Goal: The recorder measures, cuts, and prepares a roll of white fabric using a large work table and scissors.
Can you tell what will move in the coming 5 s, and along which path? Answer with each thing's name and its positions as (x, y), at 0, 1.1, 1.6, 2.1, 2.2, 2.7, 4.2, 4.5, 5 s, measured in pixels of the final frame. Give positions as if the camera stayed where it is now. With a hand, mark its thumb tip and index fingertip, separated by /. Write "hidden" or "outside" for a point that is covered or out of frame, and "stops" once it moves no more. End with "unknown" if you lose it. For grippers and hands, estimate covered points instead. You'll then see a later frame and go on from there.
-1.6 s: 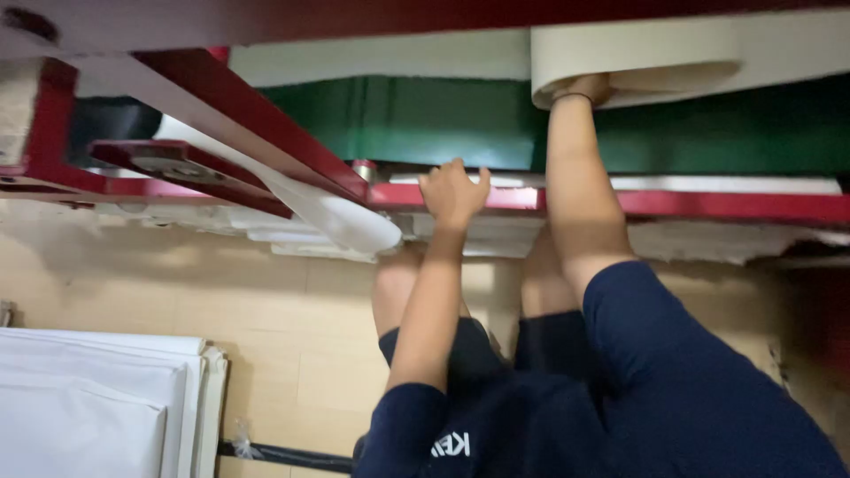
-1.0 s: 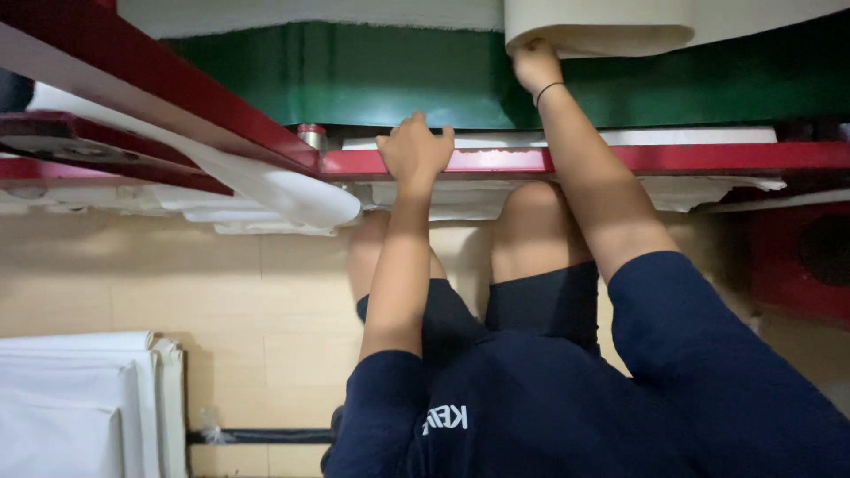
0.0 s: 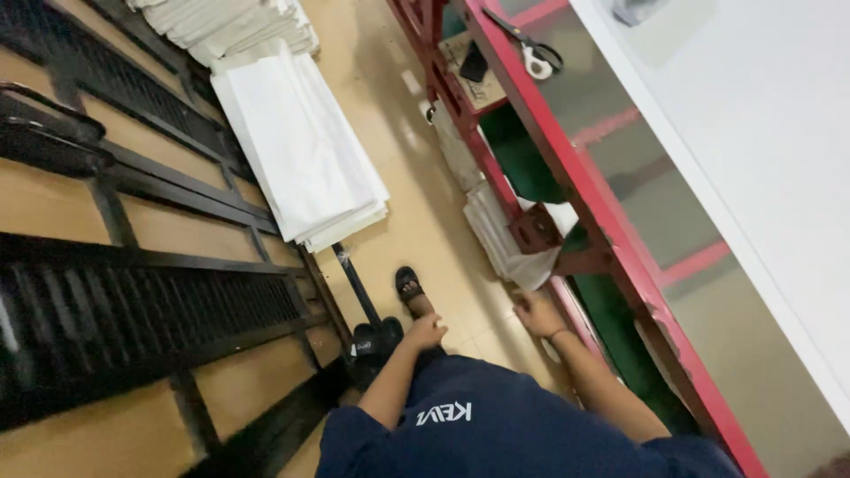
long off-white paper sheet: hidden hidden hidden outside outside outside outside (506, 15) (507, 11)
plain brown cardboard core: hidden hidden hidden hidden hidden outside outside (487, 31) (485, 23)
left hand: (448, 327)/(441, 322) (322, 120)/(319, 124) outside outside outside outside outside (510, 18)/(516, 21) (508, 11)/(511, 12)
right hand: (514, 307)/(514, 294) (372, 40)/(372, 30) outside (479, 3)/(489, 10) outside outside outside outside outside

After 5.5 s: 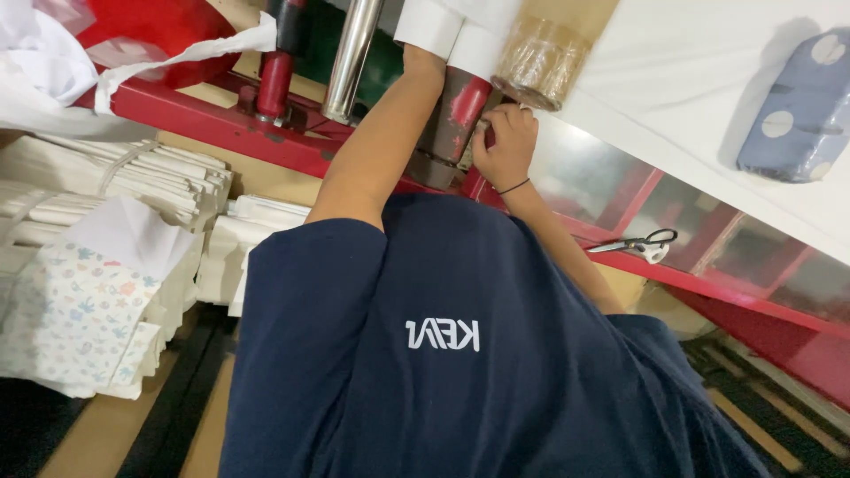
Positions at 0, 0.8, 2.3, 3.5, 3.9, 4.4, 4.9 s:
long cardboard tube with taped end: (555, 45) (555, 45) (832, 52) (665, 137) (759, 70) stops
white fabric sheet: (677, 60) (677, 60) outside outside outside outside outside
long off-white paper sheet: (452, 29) (474, 42) (608, 74) stops
plain brown cardboard core: (424, 58) (430, 27) hidden outside stops
left hand: (448, 15)/(436, 7) (450, 13)/outside outside/(517, 21) outside outside outside outside
right hand: (479, 129)/(484, 118) (482, 129)/(487, 123) (666, 185)/(693, 180) (648, 185)/(683, 206) (609, 167)/(646, 166) (616, 129)/(657, 126) (598, 106)/(633, 89)

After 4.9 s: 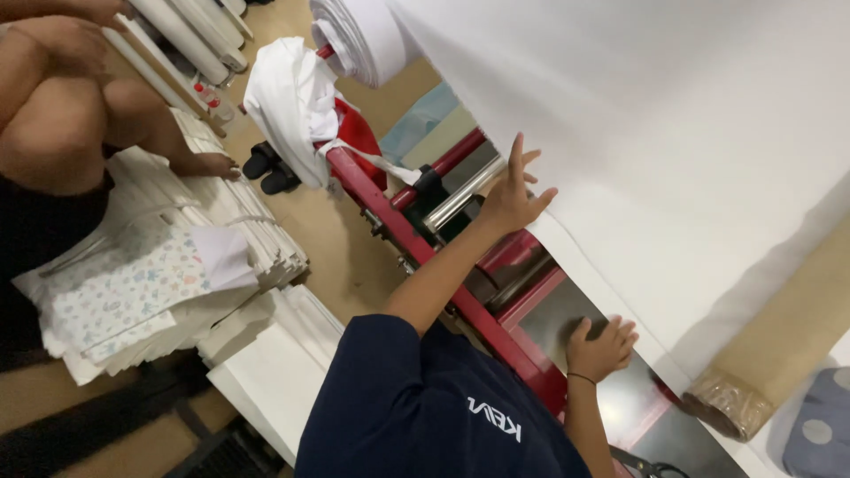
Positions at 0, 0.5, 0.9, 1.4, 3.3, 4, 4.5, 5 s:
black scissors with white-wrapped handle: (648, 466) (648, 466) (648, 466) (648, 466) (557, 385) (581, 353) (584, 344) (586, 345)
white fabric sheet: (664, 146) (664, 146) (664, 146) (664, 146) hidden hidden (519, 213) (526, 223)
left hand: (550, 197)/(518, 142) (504, 324)/(495, 321) (515, 313)/(511, 292) (512, 316)/(504, 298) unknown
right hand: (585, 319)/(620, 318) (584, 320)/(616, 309) (577, 323)/(608, 307) (575, 322)/(607, 305) (550, 413)/(551, 406) (581, 360)/(560, 361) (577, 353)/(560, 350) (583, 350)/(564, 347)

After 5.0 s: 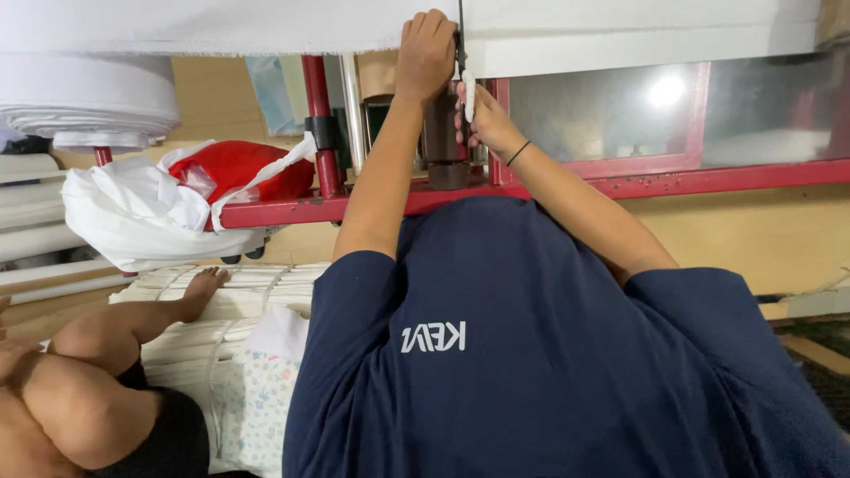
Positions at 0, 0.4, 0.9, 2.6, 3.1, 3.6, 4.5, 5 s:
black scissors with white-wrapped handle: (465, 74) (469, 73) (467, 67) (518, 106) (496, 90) (506, 95) (498, 81) (497, 83)
white fabric sheet: (345, 24) (350, 24) (335, 30) hidden hidden (336, 10) outside outside
right hand: (462, 83)/(454, 99) (465, 83)/(458, 102) (464, 74)/(456, 95) (518, 121)/(514, 129) (489, 110)/(492, 118) (497, 115)/(500, 124) (494, 96)/(497, 112) (492, 102)/(495, 114)

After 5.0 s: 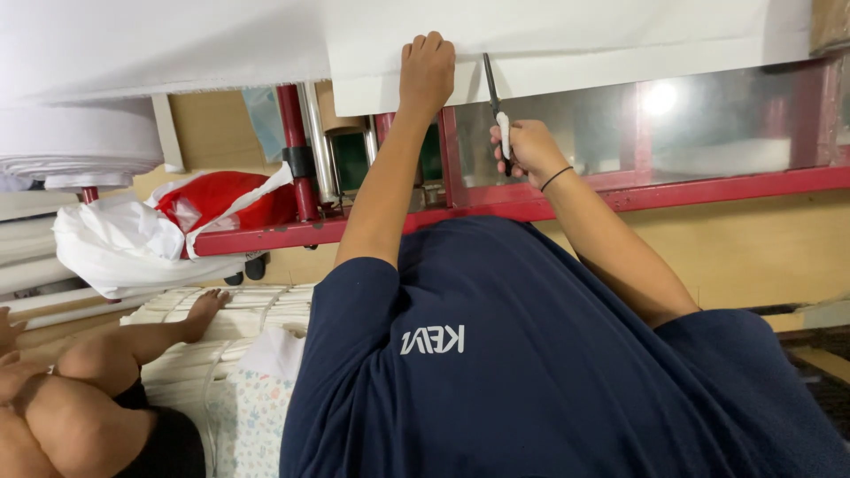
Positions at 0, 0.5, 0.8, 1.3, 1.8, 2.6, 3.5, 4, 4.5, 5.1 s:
black scissors with white-wrapped handle: (498, 112) (481, 121) (457, 115) (452, 103) (456, 103) outside hidden hidden hidden (559, 109)
white fabric sheet: (365, 33) (343, 25) (356, 47) (360, 62) (361, 55) (337, 20) outside outside outside outside
left hand: (448, 57)/(449, 57) (428, 50)/(430, 41) (438, 51)/(437, 50) (440, 71)/(441, 63) (445, 71)/(448, 64) (432, 68)/(432, 61) (418, 72)/(418, 60) (415, 55)/(413, 44) (423, 66)/(418, 54) outside
right hand: (494, 129)/(496, 141) (490, 141)/(490, 151) (468, 130)/(463, 149) (456, 118)/(456, 136) (457, 122)/(455, 132) outside/(440, 8) unknown

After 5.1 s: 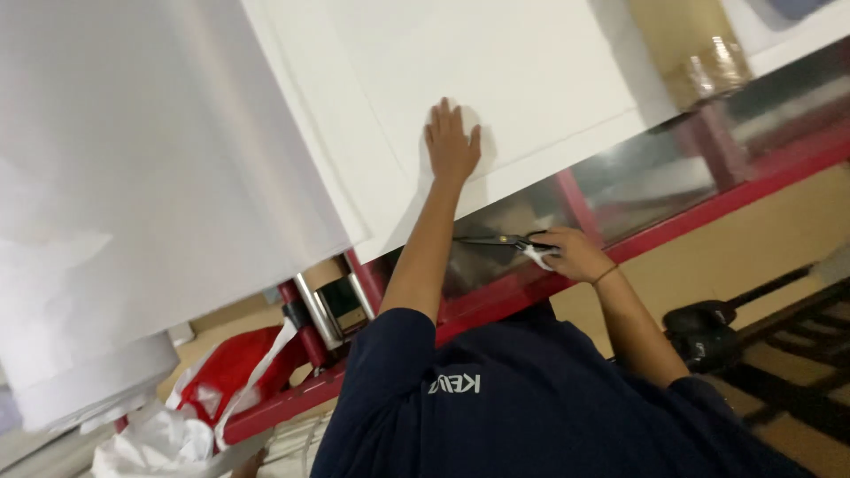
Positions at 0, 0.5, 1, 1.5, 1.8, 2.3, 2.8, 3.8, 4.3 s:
black scissors with white-wrapped handle: (518, 242) (556, 203) (646, 122) stops
blue polka-dot wrapped weight: (794, 8) (794, 8) (794, 8) (794, 8) (794, 8) outside outside outside outside
white fabric sheet: (452, 73) (414, 32) outside outside outside outside outside outside outside
left hand: (474, 125)/(452, 105) (426, 114)/(391, 83) (420, 98)/(385, 72) (432, 137)/(395, 101) (436, 135)/(396, 95) (455, 129)/(418, 84) (465, 127)/(421, 80) (509, 71)/(469, 25) (521, 71)/(485, 22)
right hand: (546, 255)/(534, 236) (559, 219)/(547, 200) (713, 29)/outside (701, 0)/outside (662, 23)/outside outside outside (606, 42)/outside (573, 40)/outside

